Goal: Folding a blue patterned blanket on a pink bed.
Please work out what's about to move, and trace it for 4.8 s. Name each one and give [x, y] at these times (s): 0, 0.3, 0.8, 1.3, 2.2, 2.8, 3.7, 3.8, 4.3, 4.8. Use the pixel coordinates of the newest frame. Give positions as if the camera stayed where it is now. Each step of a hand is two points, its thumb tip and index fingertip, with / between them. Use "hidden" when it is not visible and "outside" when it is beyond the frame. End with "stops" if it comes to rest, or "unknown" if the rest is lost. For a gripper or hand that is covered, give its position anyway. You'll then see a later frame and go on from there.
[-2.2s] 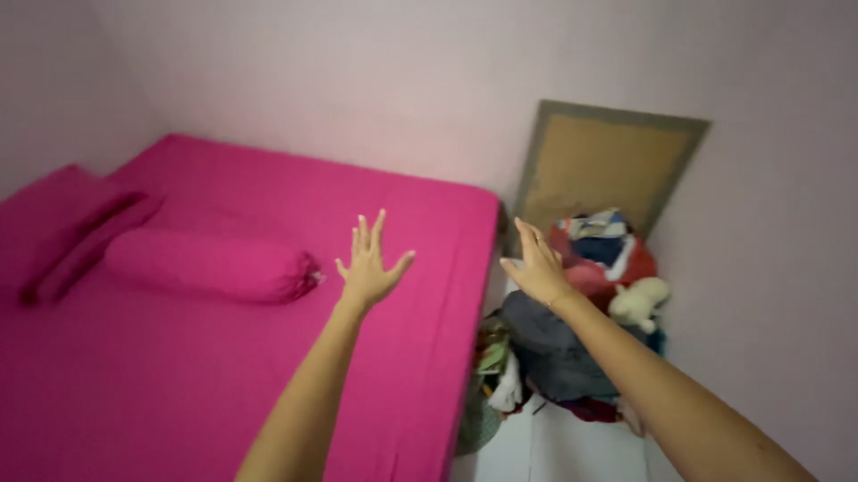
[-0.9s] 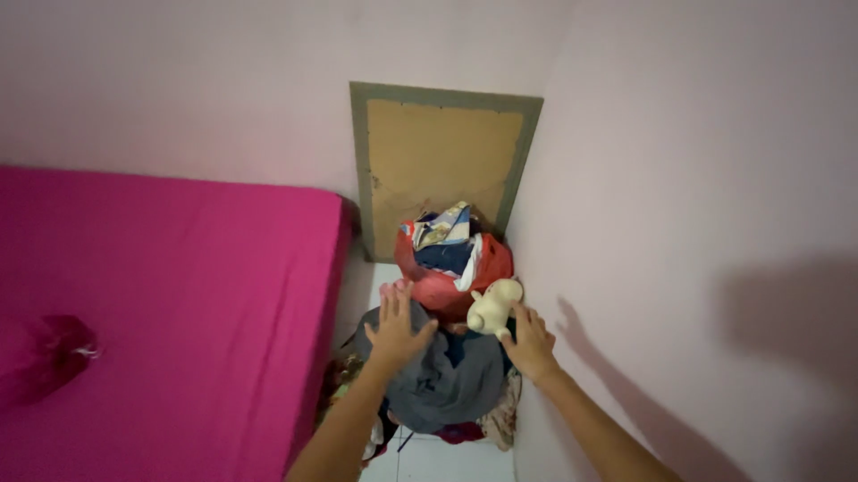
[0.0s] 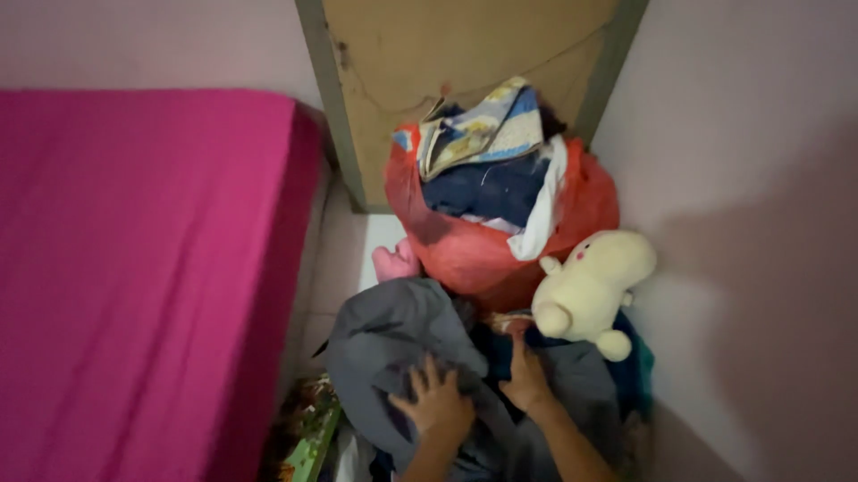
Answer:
blue patterned blanket: [507, 351] [511, 357] [646, 258] hidden hidden hidden hidden hidden hidden hidden
left hand: [468, 403]/[453, 374] [454, 409]/[439, 394] [480, 309]/[438, 237] unknown
right hand: [500, 374]/[515, 325] [500, 387]/[506, 359] [613, 198]/[577, 154] unknown

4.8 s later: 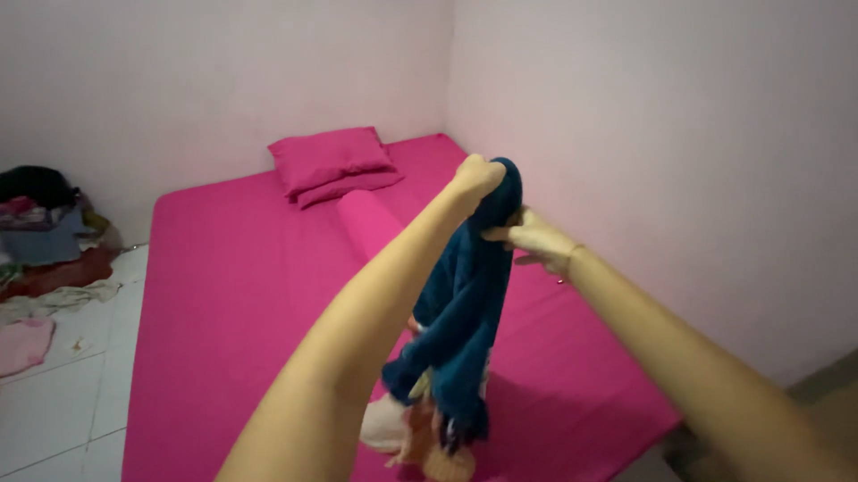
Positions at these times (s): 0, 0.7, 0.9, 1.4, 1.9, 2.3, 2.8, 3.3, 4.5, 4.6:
blue patterned blanket: [453, 321] [484, 273] [492, 260] [457, 292] [459, 326] [464, 317] [446, 288] [443, 277] [422, 301] [411, 290]
left hand: [492, 167]/[487, 172] [405, 130]/[409, 126] [408, 106]/[412, 106] [439, 212]/[428, 140] [477, 193]/[495, 167] [446, 140]/[459, 123] [336, 121]/[342, 102] [295, 117]/[303, 122] [415, 160]/[416, 155] [339, 149]/[354, 141]
right hand: [482, 240]/[485, 230] [538, 179]/[571, 134] [620, 152]/[625, 127] [589, 153]/[585, 168] [543, 125]/[539, 130] [527, 171]/[517, 170] [562, 175]/[568, 136] [583, 171]/[584, 165] [443, 174]/[452, 169] [455, 205]/[459, 198]

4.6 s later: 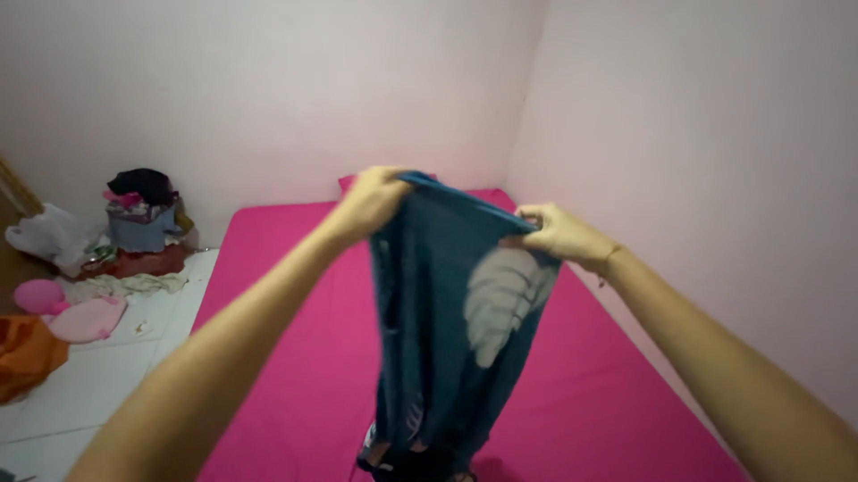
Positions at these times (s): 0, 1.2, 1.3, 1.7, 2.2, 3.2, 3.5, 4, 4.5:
blue patterned blanket: [449, 321] [398, 335] [408, 356] [406, 414] [419, 415] [497, 336] [600, 358] [631, 358] [518, 331]
left hand: [406, 185]/[419, 179] [71, 190]/[87, 202] [129, 219]/[143, 229] [317, 253]/[323, 254] [460, 250]/[464, 254] [489, 316]/[476, 311] [478, 352]/[498, 321] [574, 405]/[586, 378] [359, 238]/[349, 232]
right hand: [502, 249]/[507, 243] [731, 226]/[715, 221] [723, 216]/[716, 216] [601, 237]/[601, 228] [475, 259]/[471, 258] [690, 76]/[686, 78] [793, 45]/[791, 58] outside outside

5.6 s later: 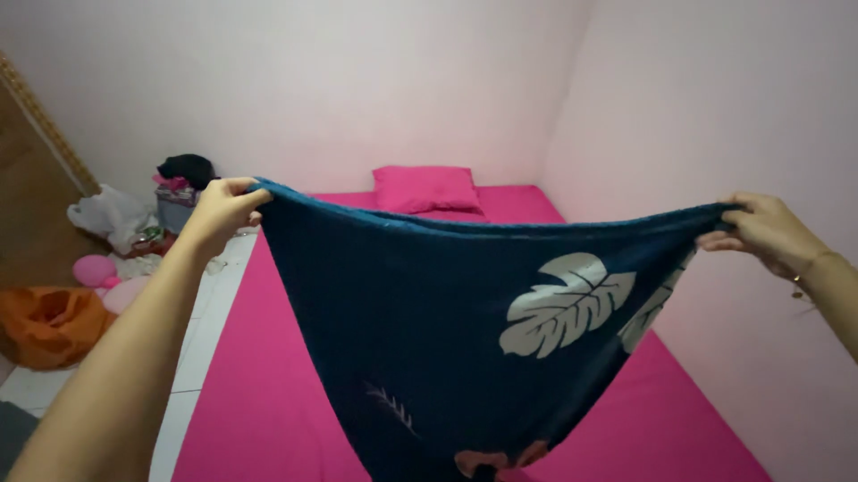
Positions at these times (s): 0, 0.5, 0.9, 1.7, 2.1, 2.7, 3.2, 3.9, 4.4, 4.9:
blue patterned blanket: [469, 328] [428, 352] [408, 371] [392, 198] [377, 298] [351, 364] [311, 75] [356, 282] [369, 306] [347, 333]
left hand: [267, 196]/[269, 192] [229, 298]/[228, 305] [230, 264]/[232, 281] [112, 52]/[128, 54] [209, 224]/[210, 216] [159, 180]/[176, 174] outside [219, 226]/[217, 227] [235, 240]/[230, 256] [365, 260]/[364, 254]
right hand: [724, 212]/[705, 212] [618, 299]/[615, 295] [542, 218]/[550, 212] [619, 43]/[611, 32] [534, 237]/[531, 242] [491, 343]/[499, 338] outside [498, 191]/[495, 193] [520, 239]/[521, 249] [357, 261]/[356, 248]

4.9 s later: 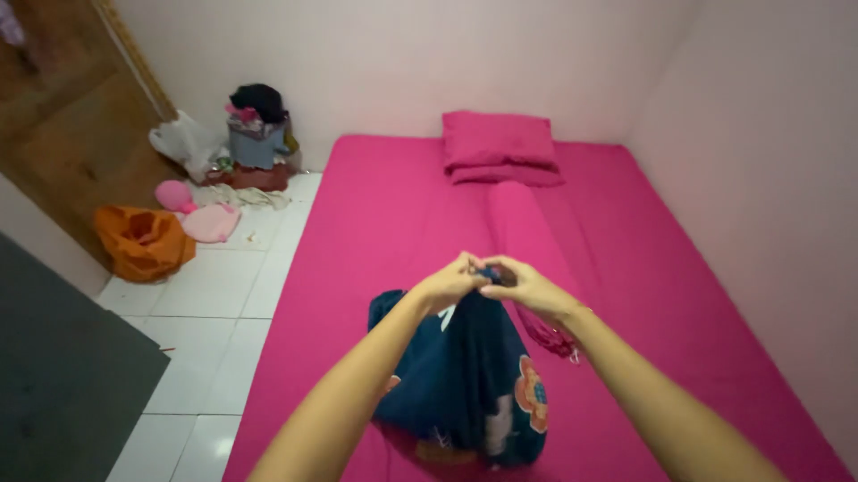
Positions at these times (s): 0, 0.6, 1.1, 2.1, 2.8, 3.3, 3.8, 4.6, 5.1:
blue patterned blanket: [463, 375] [486, 346] [541, 319] [581, 333] [558, 312] [538, 350] [586, 328] [598, 345] [656, 335]
left hand: [487, 278]/[483, 267] [517, 283]/[522, 263] [518, 255]/[519, 245] [526, 253]/[530, 244] [495, 291]/[504, 270] [530, 234]/[534, 218] [526, 260]/[529, 240] [611, 252]/[621, 222] [502, 264]/[503, 262]
right hand: [488, 289]/[482, 266] [542, 230]/[544, 226] [664, 171]/[659, 171] [731, 183]/[740, 159] [680, 144]/[675, 152] [605, 266]/[616, 218] [737, 171]/[728, 158] [698, 220]/[697, 215] outside

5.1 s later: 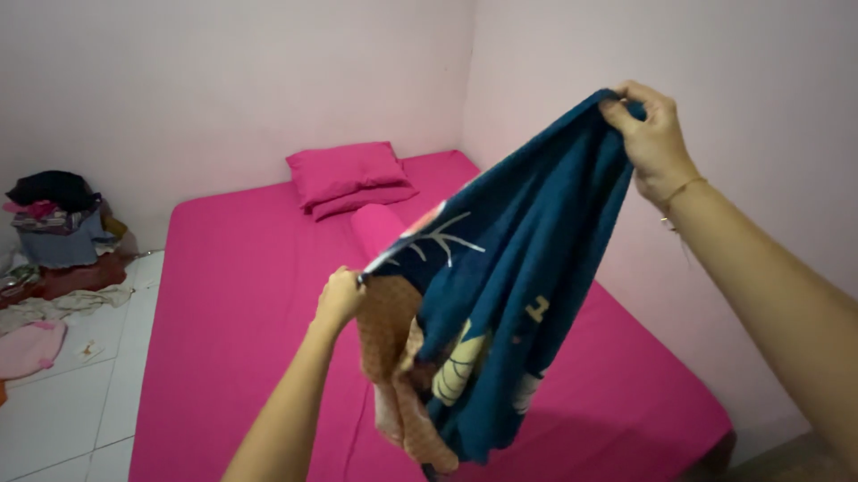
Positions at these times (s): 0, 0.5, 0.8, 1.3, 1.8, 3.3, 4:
blue patterned blanket: [489, 295] [507, 277] [519, 260] [508, 267] [498, 282] [436, 374] [470, 368]
left hand: [361, 279]/[363, 277] [346, 254]/[348, 239] [325, 250]/[335, 244] [316, 239]/[323, 229] [331, 243]/[323, 237] [390, 258]/[399, 263] [465, 245]/[482, 252]
right hand: [597, 103]/[596, 110] [635, 105]/[629, 111] [656, 99]/[653, 104] [667, 121]/[664, 124] [642, 129]/[640, 131] [505, 236]/[499, 229] [492, 251]/[485, 240]

